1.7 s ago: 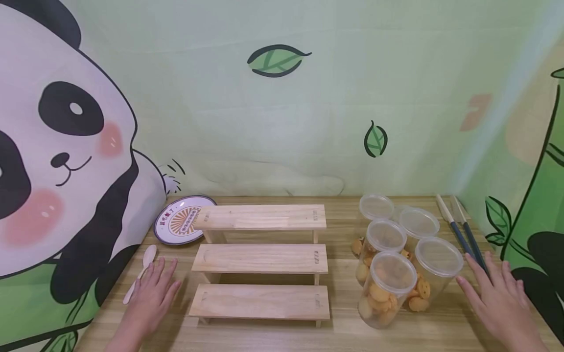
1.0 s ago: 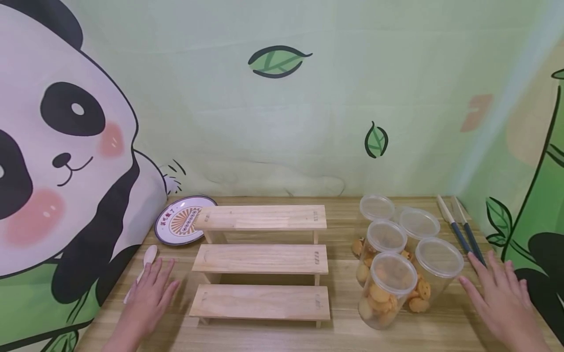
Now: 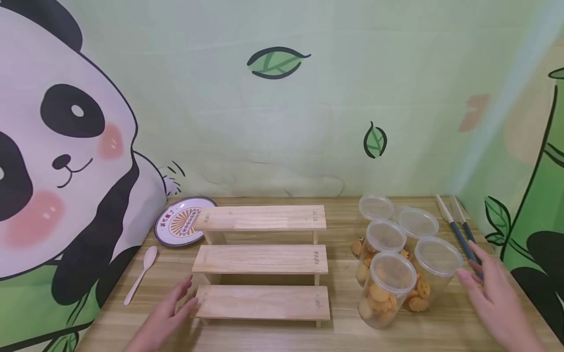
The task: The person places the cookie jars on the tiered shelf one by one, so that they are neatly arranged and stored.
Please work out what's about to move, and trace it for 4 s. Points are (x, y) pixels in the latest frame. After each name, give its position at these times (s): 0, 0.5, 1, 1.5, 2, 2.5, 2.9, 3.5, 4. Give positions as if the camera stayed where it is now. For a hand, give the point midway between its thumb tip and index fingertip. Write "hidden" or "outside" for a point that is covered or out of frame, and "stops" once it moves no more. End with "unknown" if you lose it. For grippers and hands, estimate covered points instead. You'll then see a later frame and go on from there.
clear lidded cookie jar: (429, 275) (429, 275) (429, 274) (438, 278) (458, 278) (475, 279) (462, 269) (444, 255) (406, 234)
right hand: (446, 246) (429, 248) (422, 249) (431, 249) (451, 249) (471, 244) (464, 236) (446, 220) (410, 202)

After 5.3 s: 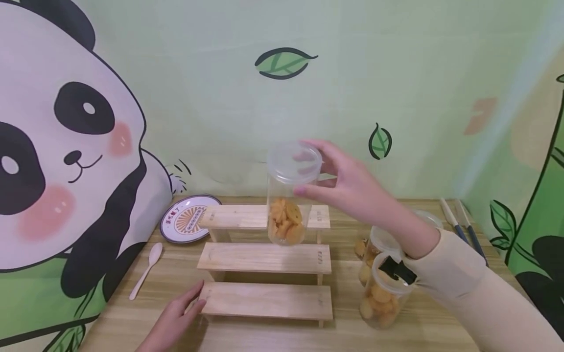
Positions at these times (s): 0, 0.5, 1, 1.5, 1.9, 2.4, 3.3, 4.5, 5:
clear lidded cookie jar: (291, 194) (264, 187) (250, 183) (242, 185) stops
right hand: (290, 168) (263, 159) (248, 155) (237, 158) (233, 157) (231, 156) (264, 130) (395, 229) (417, 262)

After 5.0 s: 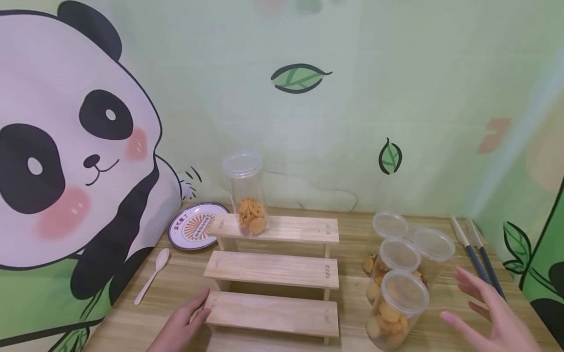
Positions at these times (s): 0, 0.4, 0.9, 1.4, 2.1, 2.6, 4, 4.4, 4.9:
clear lidded cookie jar: (396, 311) (396, 311) (396, 311) (396, 311) (396, 311) (391, 308) (395, 299) (395, 291) (393, 277)
right hand: (429, 279) (426, 291) (413, 299) (403, 300) (395, 289) (391, 286) (391, 276) (392, 268) (389, 256)

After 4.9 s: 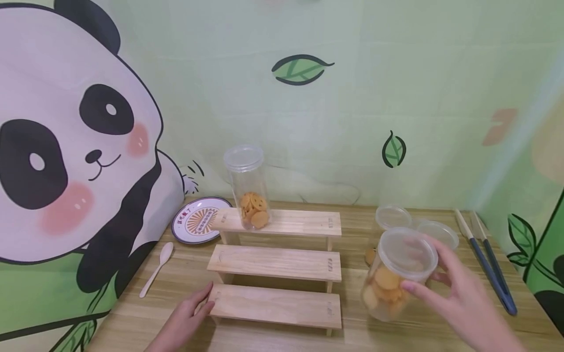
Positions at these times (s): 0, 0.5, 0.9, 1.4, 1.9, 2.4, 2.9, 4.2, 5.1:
clear lidded cookie jar: (397, 276) (391, 261) (390, 250) (380, 236) (365, 224) (343, 210) (325, 196) (307, 190) (307, 190)
right hand: (392, 250) (390, 238) (390, 224) (381, 211) (364, 198) (343, 183) (324, 169) (304, 162) (320, 156)

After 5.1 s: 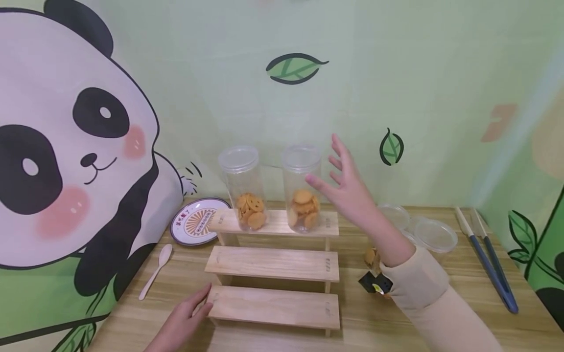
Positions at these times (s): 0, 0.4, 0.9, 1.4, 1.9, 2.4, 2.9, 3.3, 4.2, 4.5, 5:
clear lidded cookie jar: (429, 247) (429, 247) (429, 247) (429, 247) (429, 247) (429, 247) (429, 247) (424, 255) (440, 255) (447, 263) (437, 284)
right hand: (315, 156) (335, 160) (355, 187) (378, 205) (399, 216) (427, 224) (429, 228) (425, 230) (446, 226) (454, 231) (439, 249)

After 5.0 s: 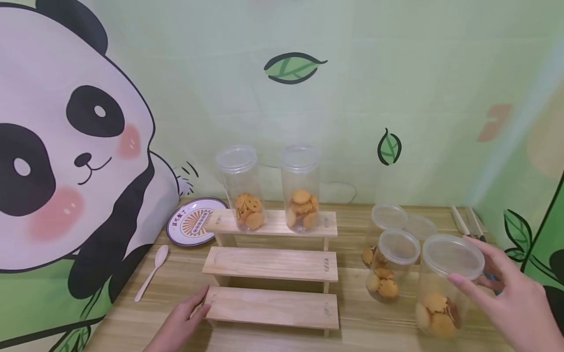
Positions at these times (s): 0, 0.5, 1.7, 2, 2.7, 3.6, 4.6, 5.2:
clear lidded cookie jar: (445, 286) (403, 300) (340, 261) (321, 255) (275, 245) (243, 236) (237, 236) (237, 236)
right hand: (437, 248) (398, 263) (344, 237) (327, 231) (281, 222) (246, 212) (235, 208) (235, 207)

